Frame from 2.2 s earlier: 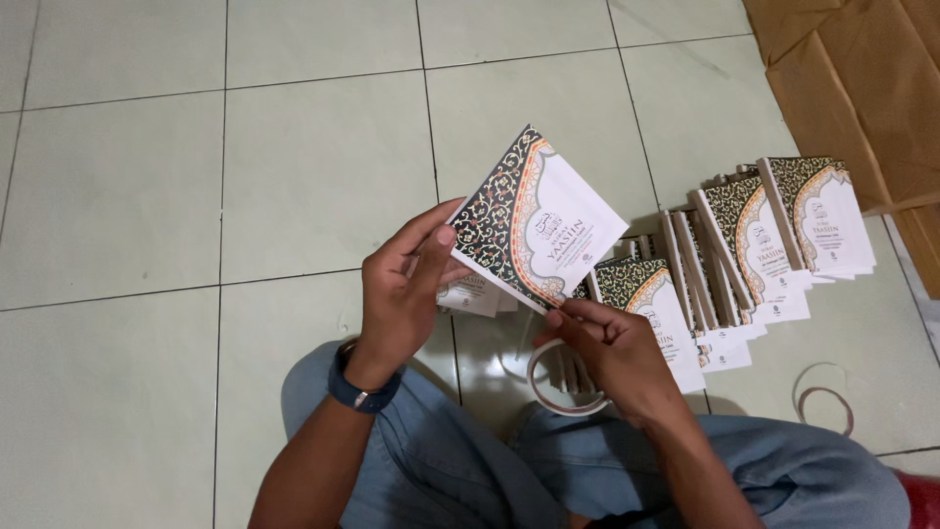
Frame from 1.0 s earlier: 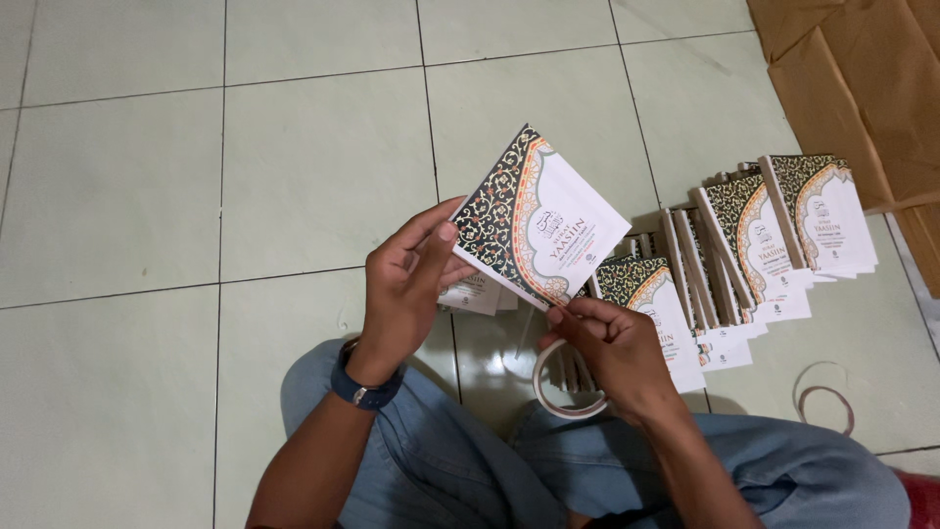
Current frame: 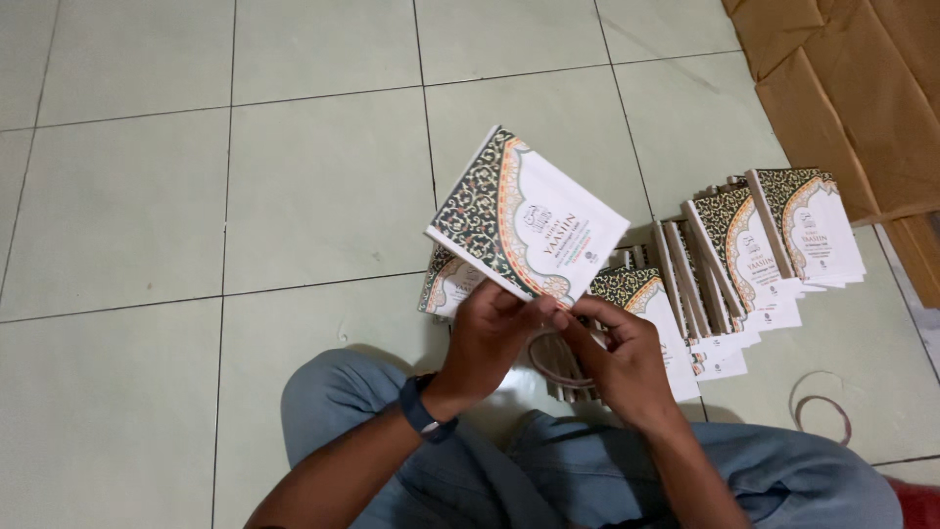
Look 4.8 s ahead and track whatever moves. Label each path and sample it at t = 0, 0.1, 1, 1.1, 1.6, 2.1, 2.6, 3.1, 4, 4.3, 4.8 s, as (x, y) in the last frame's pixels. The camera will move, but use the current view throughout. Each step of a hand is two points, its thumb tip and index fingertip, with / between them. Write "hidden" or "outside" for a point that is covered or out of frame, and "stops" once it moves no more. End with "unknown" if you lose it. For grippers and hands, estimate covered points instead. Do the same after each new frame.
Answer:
white tape roll: (564, 359) (567, 361) (761, 305) (755, 307) (598, 331) (595, 328) (590, 337) (571, 355) (551, 401) (536, 383) (645, 389)
patterned Yaasiin booklet: (529, 220) (517, 219) (609, 322) (633, 327) (645, 311) stops
patterned Yaasiin booklet: (455, 282) (455, 282) (455, 282) (455, 282) (455, 282) (455, 282) (455, 282) (441, 308) (453, 309) hidden hidden
left hand: (550, 300)/(543, 285) (546, 291)/(539, 272) (610, 398)/(607, 365) (622, 394)/(615, 372) (581, 317)/(549, 251) (573, 325)/(558, 273) (462, 253)/(421, 213) (461, 265)/(436, 259) (477, 292)/(489, 244) (410, 272)/(414, 246) (532, 286)/(544, 269)
right hand: (559, 323)/(554, 316) (564, 327)/(556, 317) (789, 257)/(783, 254) (787, 263)/(781, 255) (587, 345)/(573, 291) (576, 330)/(578, 311) (578, 304)/(581, 301) (552, 336)/(552, 324) (551, 357)/(541, 358) (519, 345)/(519, 352) (642, 330)/(635, 329)

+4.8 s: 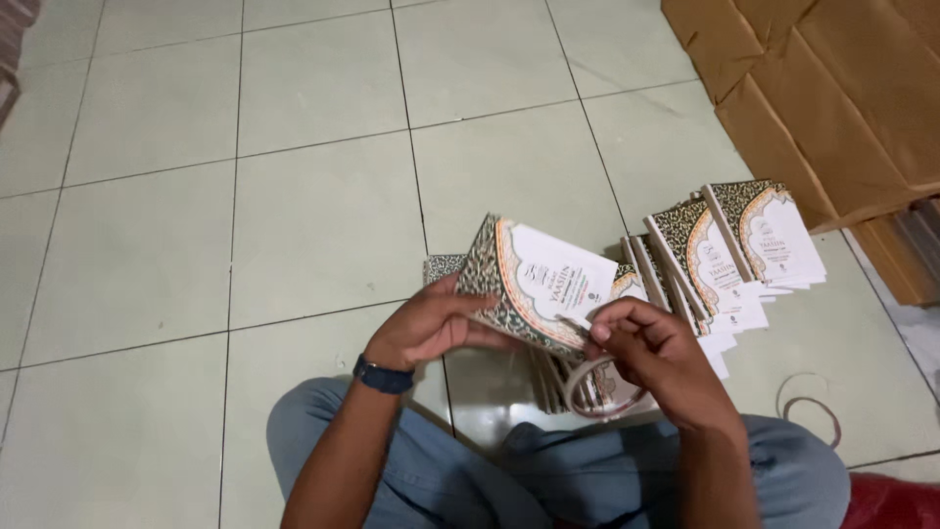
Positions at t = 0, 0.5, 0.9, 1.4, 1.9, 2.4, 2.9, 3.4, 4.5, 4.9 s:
white tape roll: (604, 386) (576, 378) (548, 387) (546, 392) (550, 397) (552, 397) (554, 398) (551, 394) (556, 417) (541, 439)
patterned Yaasiin booklet: (535, 285) (550, 280) (583, 295) (585, 295) (591, 298) (591, 299) (593, 301) (589, 302) (567, 281) (527, 265)
left hand: (498, 298)/(509, 282) (503, 280)/(515, 259) (531, 303)/(545, 269) (538, 305)/(556, 284) (541, 311)/(560, 282) (542, 312)/(565, 285) (547, 310)/(562, 279) (556, 304)/(571, 268) (515, 296)/(530, 269) (495, 300)/(508, 260)
right hand: (597, 332)/(592, 332) (564, 348)/(556, 345) (530, 353)/(537, 361) (531, 350)/(536, 359) (536, 349)/(538, 360) (542, 354)/(536, 358) (540, 353)/(537, 356) (531, 346)/(541, 353) (542, 351)/(517, 328) (529, 352)/(501, 327)

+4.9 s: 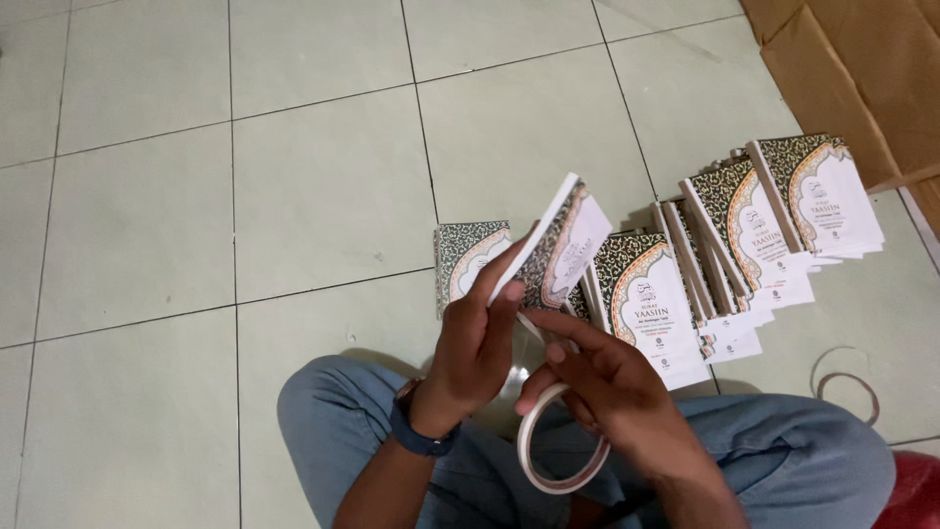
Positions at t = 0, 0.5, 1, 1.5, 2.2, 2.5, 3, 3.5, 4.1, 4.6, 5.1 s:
white tape roll: (564, 438) (557, 431) (555, 384) (566, 391) (567, 396) (568, 397) (572, 408) (572, 399) (572, 396) (571, 396) (540, 369)
patterned Yaasiin booklet: (551, 250) (530, 246) (475, 239) (473, 235) (466, 235) (468, 235) (452, 233) (463, 235) (472, 235) stops
left hand: (513, 287)/(527, 239) (492, 292)/(504, 234) (414, 262)/(435, 221) (402, 256)/(425, 213) (396, 248)/(422, 207) (398, 249)/(420, 208) (392, 250)/(417, 210) (402, 251)/(424, 211) (400, 251)/(424, 212) (400, 249)/(422, 210) (381, 240)/(405, 199)
right hand: (551, 343)/(519, 312) (541, 356)/(520, 337) (554, 350)/(542, 354) (545, 336)/(542, 327) (543, 335)/(539, 326) (543, 333)/(539, 320) (545, 344)/(542, 349) (544, 335)/(546, 341) (552, 341)/(545, 339) (553, 343)/(543, 340) (533, 345)/(530, 348)

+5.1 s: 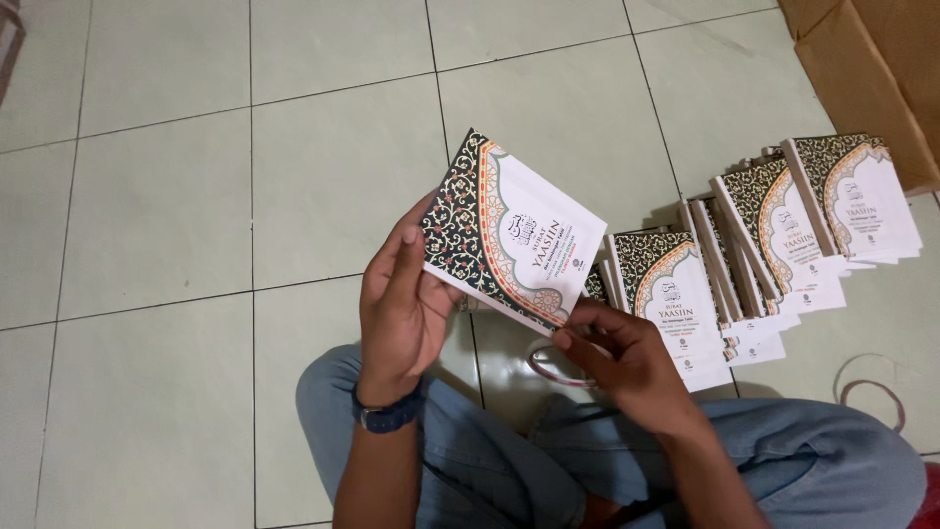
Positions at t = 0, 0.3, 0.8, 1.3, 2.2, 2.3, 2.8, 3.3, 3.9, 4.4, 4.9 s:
white tape roll: (566, 366) (571, 359) (619, 344) (648, 334) (791, 321) (782, 318) (763, 321) (718, 357) (630, 385) (624, 378) (618, 376)
patterned Yaasiin booklet: (514, 231) (515, 227) (574, 203) (562, 215) (722, 339) stops
patterned Yaasiin booklet: hidden hidden (486, 278) (486, 278) (486, 278) (486, 278) (492, 265) (490, 214) (680, 309) (660, 295) (659, 300)
left hand: (413, 230)/(436, 188) (484, 263)/(421, 181) (601, 313)/(602, 281) (596, 307)/(572, 265) (597, 302)/(588, 311) (511, 243)/(504, 238) (460, 244)/(441, 235) (429, 232)/(431, 211) (593, 326)/(601, 308) (592, 327)/(600, 304) (598, 335)/(606, 293)
right hand: (559, 341)/(556, 344) (569, 334)/(563, 329) (603, 322)/(605, 317) (615, 318)/(612, 314) (815, 270)/(811, 276) (799, 268)/(798, 276) (778, 270)/(776, 276) (714, 323)/(711, 315) (596, 375)/(590, 376) (589, 369)/(587, 368) (588, 368)/(591, 367)

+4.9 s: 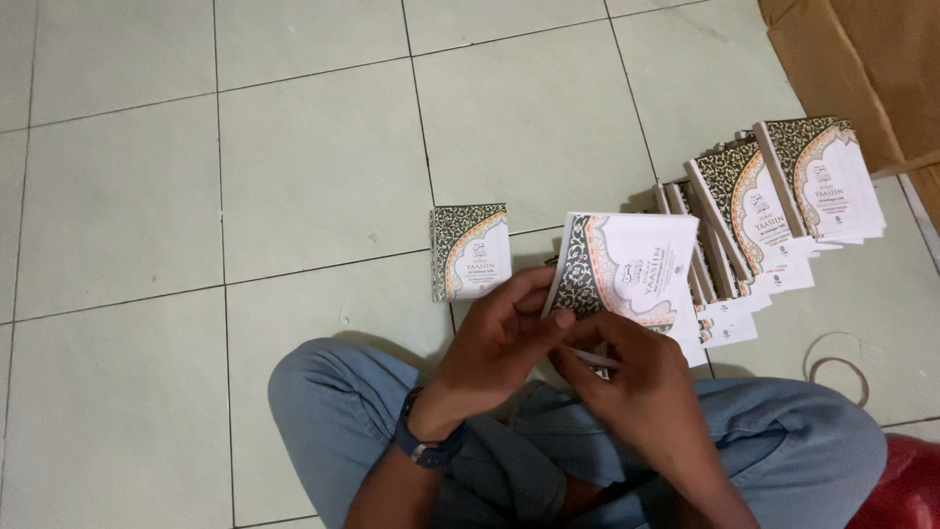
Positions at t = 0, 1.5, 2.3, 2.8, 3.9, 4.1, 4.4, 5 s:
white tape roll: (592, 359) (566, 373) (580, 360) (581, 354) (564, 356) (570, 346) (580, 341) (594, 335)
patterned Yaasiin booklet: (620, 275) (411, 223) (431, 213) (437, 213) (438, 236) (444, 243) (485, 234) (502, 225)
left hand: (569, 317)/(578, 276) (385, 265)/(352, 212) (386, 260)/(345, 207) (388, 264)/(346, 208) (402, 246)/(364, 205) (440, 256)/(364, 220) (504, 272)/(416, 229) (572, 292)/(560, 258)
right hand: (562, 352)/(565, 351) (559, 338)/(554, 342) (563, 321)/(563, 325) (564, 319)/(563, 322) (551, 327)/(542, 330) (569, 314)/(579, 338) (581, 306)/(579, 323) (596, 297)/(590, 299)

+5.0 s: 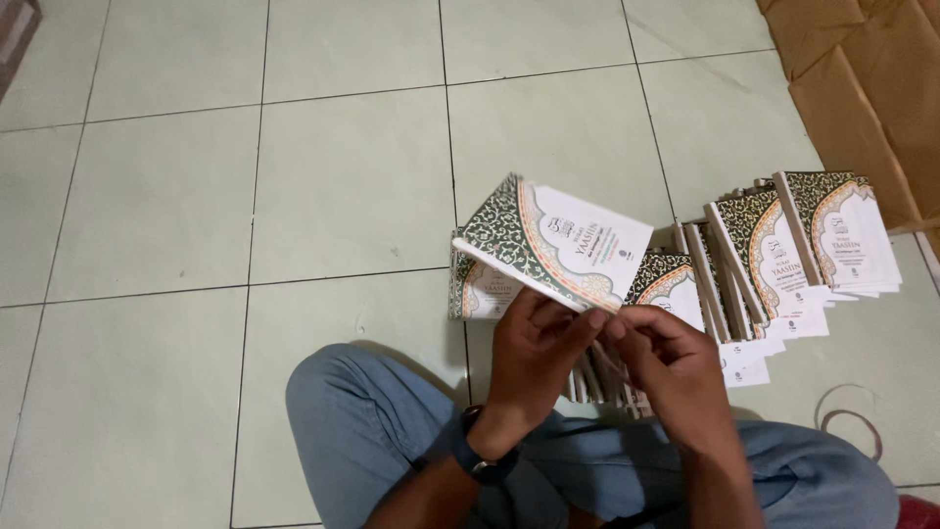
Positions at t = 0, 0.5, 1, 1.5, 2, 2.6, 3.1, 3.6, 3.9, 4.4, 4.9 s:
white tape roll: (611, 361) (643, 349) (647, 356) (812, 326) (762, 329) (633, 356) (615, 349) (625, 333) (604, 328) (614, 330) (583, 346)
patterned Yaasiin booklet: (555, 245) (552, 248) (573, 252) (658, 328) (681, 312) stops
patterned Yaasiin booklet: (482, 287) (482, 287) (482, 287) (482, 287) (482, 287) (482, 287) (482, 287) (482, 287) (482, 287) (492, 267) (480, 265)
left hand: (595, 316)/(584, 284) (595, 323)/(574, 288) (600, 328)/(570, 279) (641, 404)/(638, 339) (497, 251)/(468, 233) (638, 332)/(620, 259) (611, 327)/(593, 263) (607, 311)/(610, 299) (573, 281)/(567, 245) (482, 239)/(472, 238) (457, 232)/(447, 219)
right hand: (615, 324)/(608, 327) (608, 331)/(603, 330) (623, 337)/(616, 322) (839, 284)/(837, 285) (777, 292)/(774, 278) (627, 337)/(614, 309) (591, 345)/(592, 317) (608, 328)/(606, 324) (605, 325)/(603, 325) (621, 325)/(612, 323) (569, 345)/(566, 343)

